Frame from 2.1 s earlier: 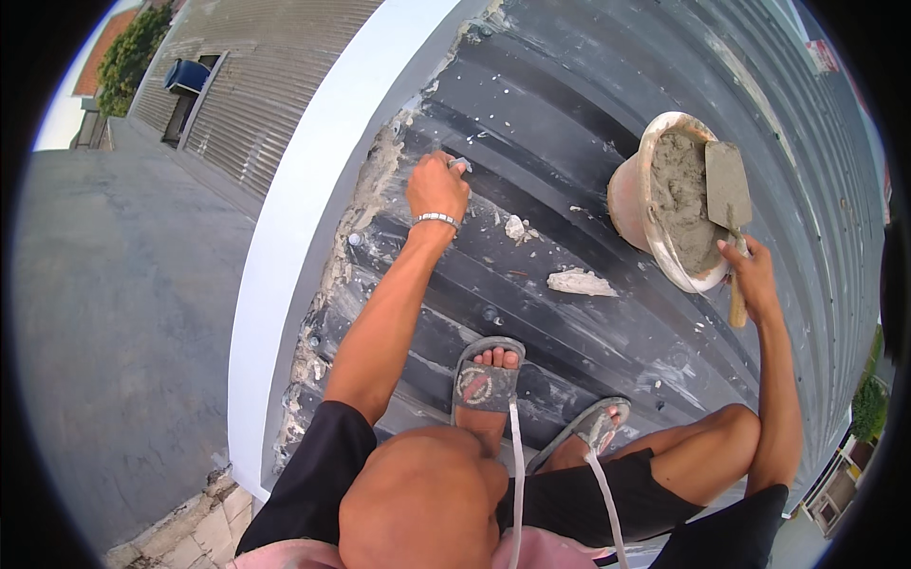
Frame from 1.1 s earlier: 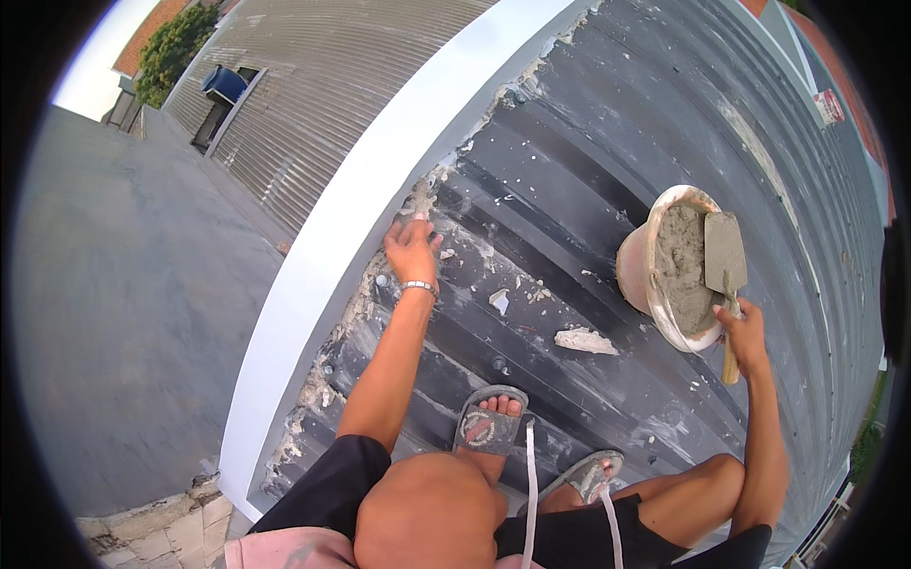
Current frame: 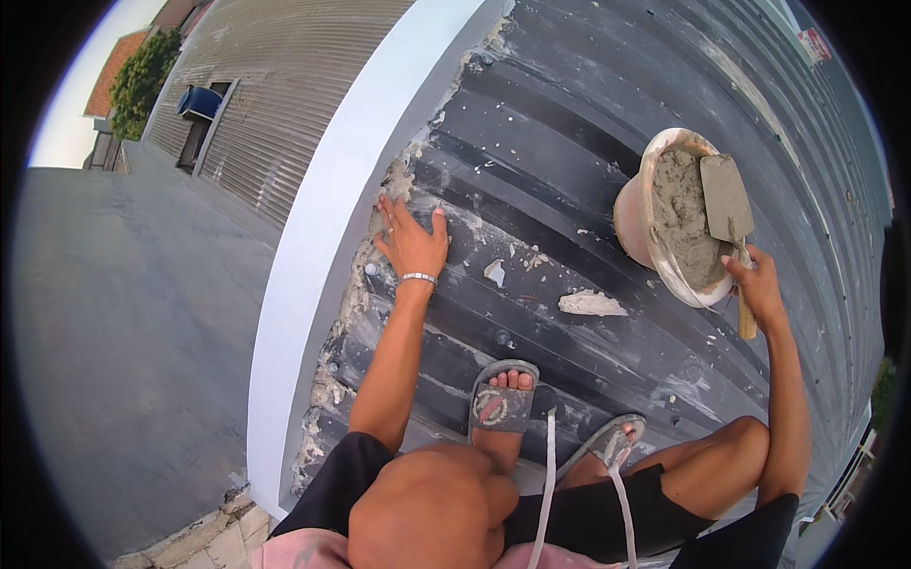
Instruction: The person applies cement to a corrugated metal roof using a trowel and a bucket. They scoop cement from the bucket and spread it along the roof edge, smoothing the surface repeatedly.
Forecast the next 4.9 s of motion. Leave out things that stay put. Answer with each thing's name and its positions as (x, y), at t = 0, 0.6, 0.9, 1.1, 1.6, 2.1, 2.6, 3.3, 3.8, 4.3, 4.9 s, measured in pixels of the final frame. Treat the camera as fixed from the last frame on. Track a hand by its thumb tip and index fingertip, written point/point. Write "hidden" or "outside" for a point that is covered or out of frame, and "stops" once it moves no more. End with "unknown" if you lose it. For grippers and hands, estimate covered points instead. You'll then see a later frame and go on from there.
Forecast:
small blue-white mortar fragment: (494, 272) (494, 272) (420, 205) (406, 190) hidden hidden hidden hidden hidden hidden hidden
left hand: (435, 214)/(399, 199) (494, 274)/(483, 266) (416, 205)/(419, 209) (395, 186)/(400, 186) (385, 182)/(390, 179) (396, 187)/(394, 182) (392, 182)/(402, 178) (399, 185)/(399, 178) (393, 193)/(400, 180) (382, 199)/(385, 192) (388, 217)/(387, 205)

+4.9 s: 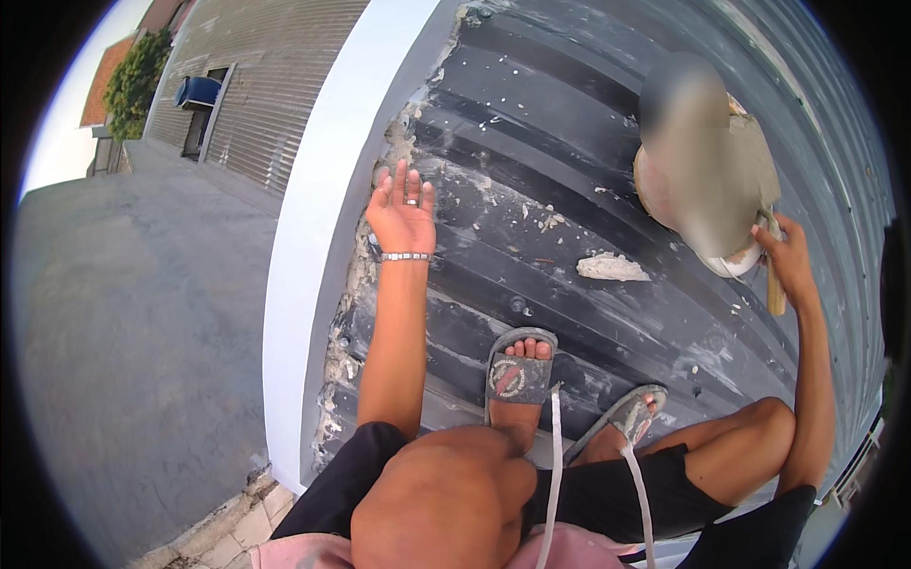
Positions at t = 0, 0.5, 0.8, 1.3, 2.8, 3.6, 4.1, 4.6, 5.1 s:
metal trowel with wooden handle: (767, 202) (756, 199) (754, 197) (755, 205) (757, 166) (781, 197) (723, 182) (725, 215) (548, 242)
white bucket of cement: (697, 181) (695, 178) (697, 171) (701, 175) (698, 158) (688, 156) stops
left hand: (386, 184)/(385, 172) (374, 185)/(380, 169) (413, 200)/(408, 185) (500, 221)/(495, 210) (692, 214)/(695, 210) (567, 359)/(572, 355) (576, 379)/(583, 371) (573, 375)/(579, 369) (268, 205)/(274, 199)
right hand: (756, 226)/(768, 218) (755, 227)/(757, 221) (751, 226)/(750, 221) (749, 232)/(748, 229) (748, 200)/(747, 183) (795, 236)/(799, 228) (755, 221)/(763, 211) (745, 257)/(738, 261) (514, 274)/(525, 270)

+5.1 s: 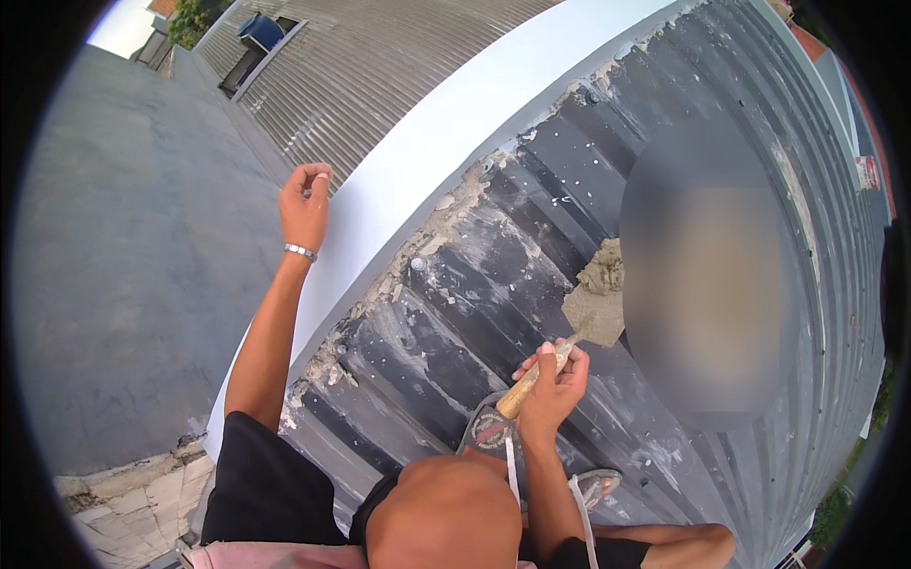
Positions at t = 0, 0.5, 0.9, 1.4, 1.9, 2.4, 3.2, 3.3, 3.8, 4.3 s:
metal trowel with wooden handle: (584, 324) (526, 279) (486, 272) (435, 248) (403, 282) (460, 238) (444, 244) (448, 267) (563, 260) (526, 230)
left hand: (327, 180)/(334, 177) (349, 188)/(347, 184) (351, 188)/(349, 188) (349, 189)/(346, 188) (350, 185)/(347, 186) (350, 184)/(347, 188) (356, 183)/(350, 187) stops
right hand: (545, 343)/(553, 342) (525, 318)/(509, 314) (495, 298)/(474, 315) (431, 265)/(413, 277) (407, 308)/(391, 324) (463, 261)/(447, 277) (454, 273)/(439, 292) (466, 291)/(450, 310) (558, 294)/(568, 301) (524, 265)/(539, 267)

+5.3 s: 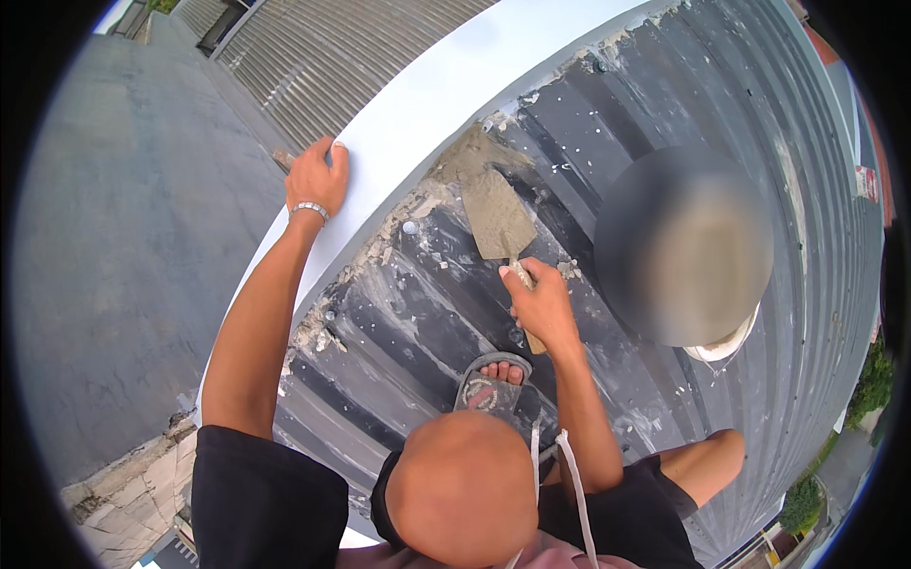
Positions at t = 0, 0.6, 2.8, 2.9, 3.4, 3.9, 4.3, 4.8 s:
metal trowel with wooden handle: (505, 243) (501, 206) (713, 317) (713, 334) (491, 246) (455, 248) (409, 216) (367, 257)
right hand: (502, 270)/(510, 278) (492, 233)/(500, 240) (728, 341)/(715, 348) (713, 366)/(700, 361) (478, 296)/(483, 290) (467, 266)/(433, 296) (406, 237)/(376, 260) (379, 265)/(357, 302)

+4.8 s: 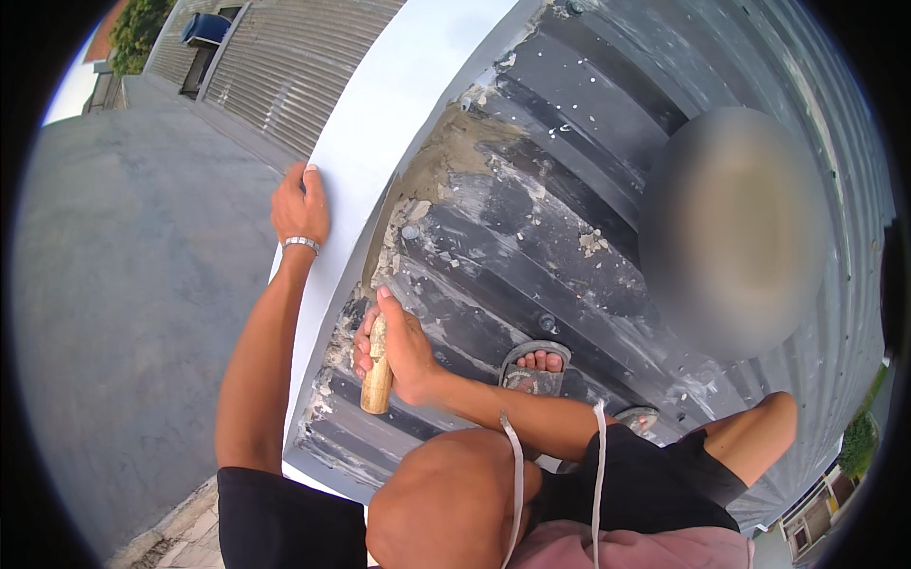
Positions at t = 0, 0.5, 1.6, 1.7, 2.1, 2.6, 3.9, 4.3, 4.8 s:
metal trowel with wooden handle: (372, 275) (414, 203) (411, 204) (400, 233) (423, 190) (741, 263) (540, 189) (491, 224) (445, 206)
right hand: (385, 281)/(371, 322) (424, 207)/(405, 243) (415, 217)/(405, 253) (409, 247)/(403, 283) (425, 210)/(413, 247) (736, 316)/(739, 311) (538, 251)/(546, 240) (525, 238)/(506, 268) (459, 221)/(449, 252)

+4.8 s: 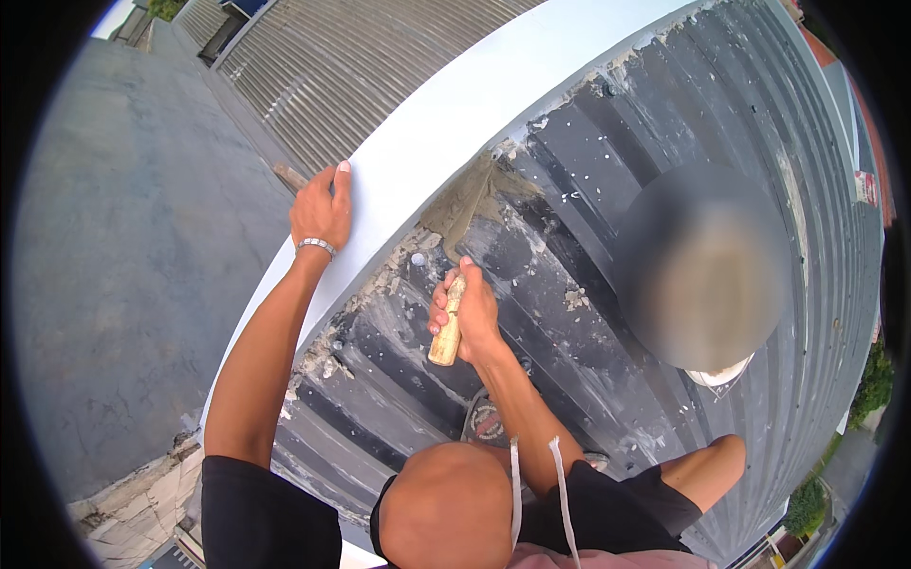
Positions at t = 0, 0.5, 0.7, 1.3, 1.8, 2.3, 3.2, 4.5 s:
metal trowel with wooden handle: (457, 242) (383, 273) (371, 305) (438, 212) (435, 225) (421, 230) (402, 295) (774, 369)
left hand: (345, 164)/(338, 188) (343, 165)/(337, 183) (342, 166)/(338, 177) (341, 166)/(336, 183) (339, 166)/(334, 183) (341, 166)/(335, 183) (339, 164)/(333, 176) (342, 164)/(333, 170)
right hand: (467, 258)/(451, 284) (393, 284)/(377, 310) (379, 318)/(366, 344) (441, 226)/(421, 248) (437, 242)/(417, 265) (413, 245)/(399, 274) (406, 318)/(398, 343) (757, 405)/(767, 400)

